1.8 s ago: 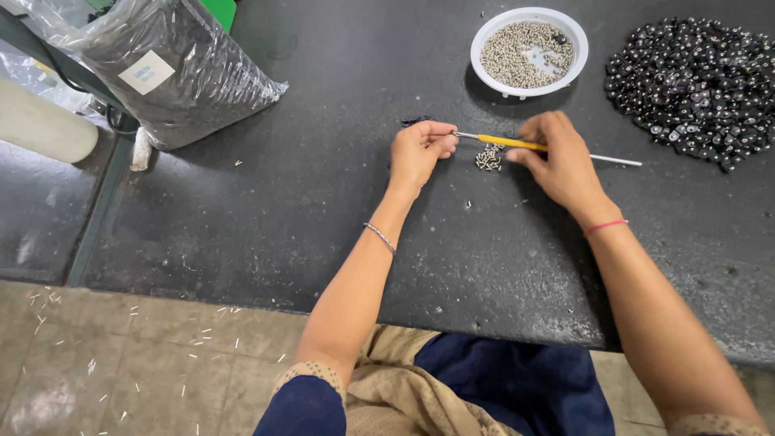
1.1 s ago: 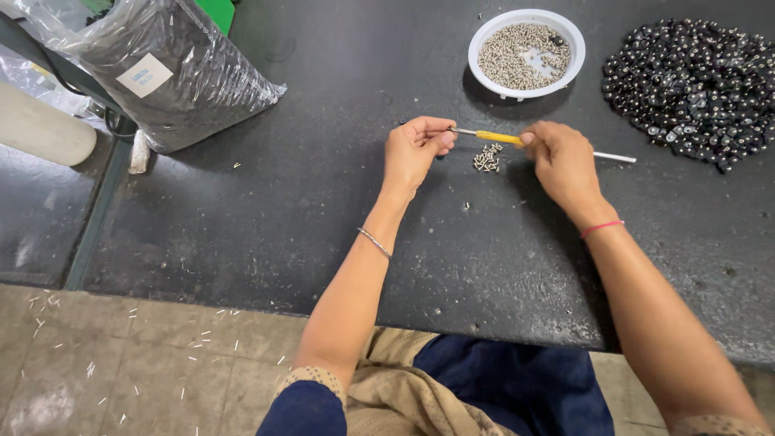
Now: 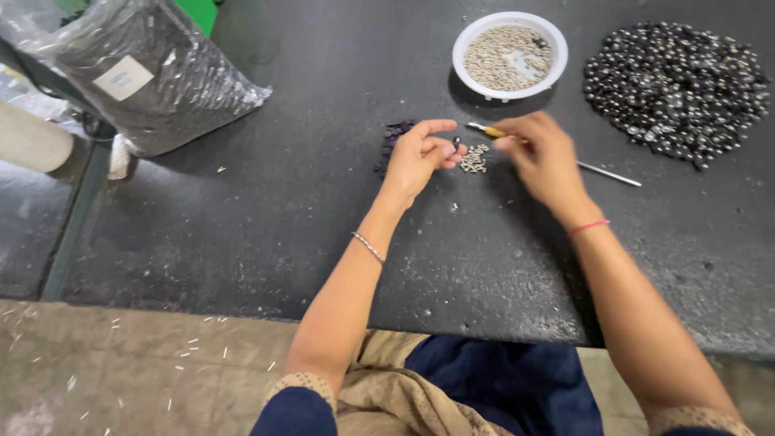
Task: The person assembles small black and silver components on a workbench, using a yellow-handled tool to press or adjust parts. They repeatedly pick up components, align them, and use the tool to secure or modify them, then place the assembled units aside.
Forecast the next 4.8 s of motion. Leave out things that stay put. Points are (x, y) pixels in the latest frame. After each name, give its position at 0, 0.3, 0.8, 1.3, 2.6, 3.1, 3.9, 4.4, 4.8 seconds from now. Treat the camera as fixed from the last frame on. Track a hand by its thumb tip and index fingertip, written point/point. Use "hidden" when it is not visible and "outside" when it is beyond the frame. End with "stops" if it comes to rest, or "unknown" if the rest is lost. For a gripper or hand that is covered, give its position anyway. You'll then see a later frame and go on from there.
small black and silver component: (457, 142) (482, 153) hidden hidden hidden hidden hidden hidden hidden
small black and silver component: hidden hidden hidden hidden (431, 125) (469, 137) (479, 146) (488, 145) (491, 147)
left hand: (449, 148)/(453, 125) (468, 161)/(462, 129) (374, 105)/(369, 92) (374, 127)/(371, 124) (423, 121)/(423, 121) (462, 140)/(471, 130) (475, 146)/(477, 138) (483, 151)/(482, 143) (486, 154)/(485, 146)
right hand: (502, 145)/(503, 131) (497, 151)/(495, 143) (731, 63)/(724, 56) (675, 58)/(655, 71) (494, 152)/(490, 140) (503, 144)/(506, 137) (502, 139)/(501, 135) (498, 144)/(501, 141) (498, 146)/(504, 144)

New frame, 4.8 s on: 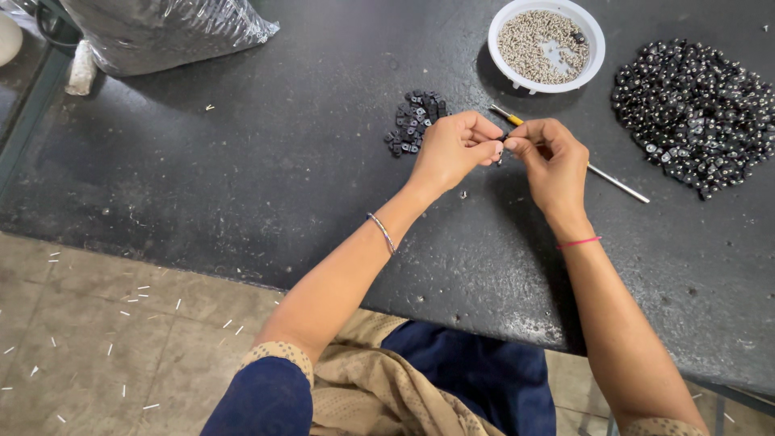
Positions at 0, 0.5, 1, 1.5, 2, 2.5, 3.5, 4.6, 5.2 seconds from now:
small black and silver component: (504, 138) (507, 146) (506, 124) (482, 106) (482, 105) (500, 124) (501, 132) (493, 132) (468, 97)
tiny silver screw: hidden hidden hidden hidden (506, 124) (506, 126) (504, 133) (496, 131) (470, 96)
left hand: (498, 144)/(497, 136) (499, 150)/(502, 145) (493, 128)/(494, 119) (481, 110)/(489, 95) (477, 112)/(485, 103) (493, 132)/(490, 129) (494, 138)/(492, 136) (493, 138)/(497, 121) (460, 102)/(467, 90)
right hand: (512, 138)/(518, 137) (513, 143)/(512, 139) (520, 133)/(519, 122) (502, 146)/(504, 136) (513, 130)/(515, 124) (514, 128)/(517, 122) (511, 135)/(516, 126) (511, 134)/(505, 127) (538, 140)/(545, 136)

